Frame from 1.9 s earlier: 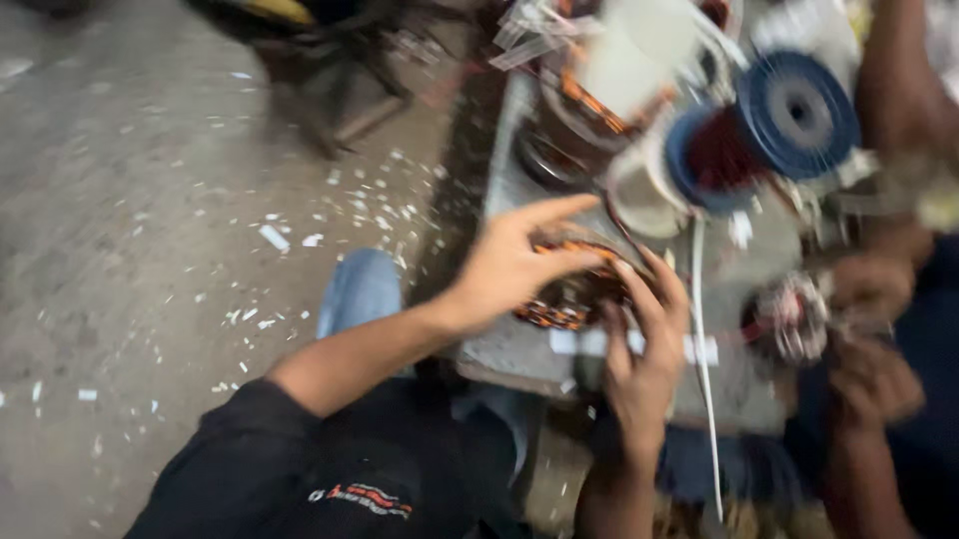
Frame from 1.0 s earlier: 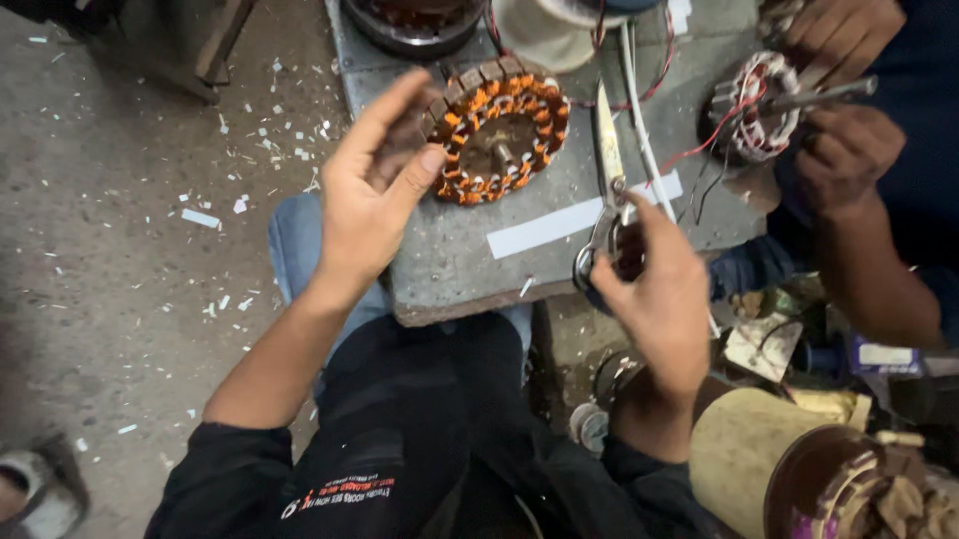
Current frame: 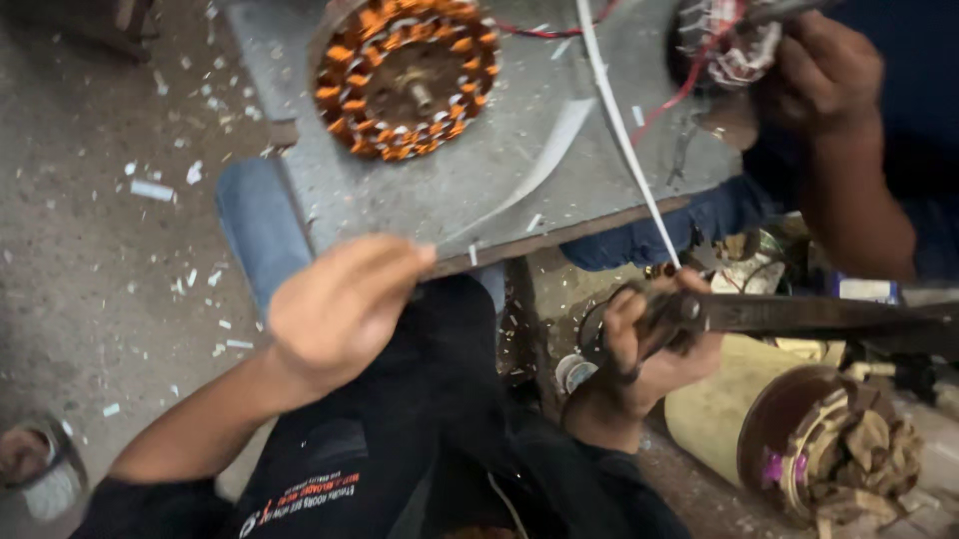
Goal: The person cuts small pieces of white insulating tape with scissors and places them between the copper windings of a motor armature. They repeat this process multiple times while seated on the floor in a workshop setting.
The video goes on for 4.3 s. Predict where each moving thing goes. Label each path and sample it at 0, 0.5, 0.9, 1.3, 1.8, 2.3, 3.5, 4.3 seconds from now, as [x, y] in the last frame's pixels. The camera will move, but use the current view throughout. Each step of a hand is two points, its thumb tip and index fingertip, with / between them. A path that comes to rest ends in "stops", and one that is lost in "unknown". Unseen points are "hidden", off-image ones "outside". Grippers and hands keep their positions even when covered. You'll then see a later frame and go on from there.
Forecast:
large metal scissors: [727, 313] [497, 307] [493, 295] [493, 295] [480, 299] stops
long white insulating strip: [527, 186] [510, 175] [509, 191] [499, 159] [492, 168] [490, 162] [486, 167] [497, 172]
left hand: [420, 266]/[424, 238] [426, 235]/[419, 189] [425, 235]/[419, 189] [419, 226]/[424, 204] [414, 231]/[408, 182] [413, 226]/[401, 178] [408, 234]/[401, 184] [408, 233]/[407, 198]
right hand: [616, 316]/[681, 276] [474, 375]/[489, 284] [468, 363]/[479, 275] [467, 358]/[478, 276] [443, 355]/[468, 269] [438, 346]/[458, 272] [439, 349]/[460, 273] [442, 365]/[471, 271]

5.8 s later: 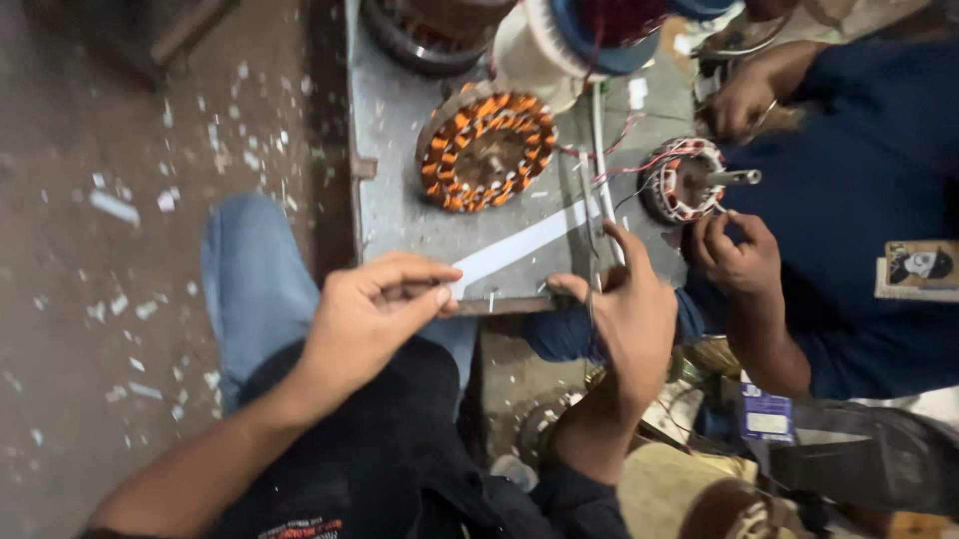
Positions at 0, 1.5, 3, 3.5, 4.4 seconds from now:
copper-wound motor armature: [485, 147] [455, 199] [457, 291] [459, 292] [461, 306]
large metal scissors: [593, 258] [544, 252] stops
long white insulating strip: [524, 243] [505, 269] stops
left hand: [439, 297]/[452, 276] [493, 185]/[485, 129] [466, 332]/[479, 283] [465, 334]/[480, 284] [469, 356]/[476, 301]
right hand: [556, 282]/[612, 235] [498, 349]/[507, 340] [478, 342]/[483, 339] [482, 358]/[481, 337] [485, 363]/[483, 339]

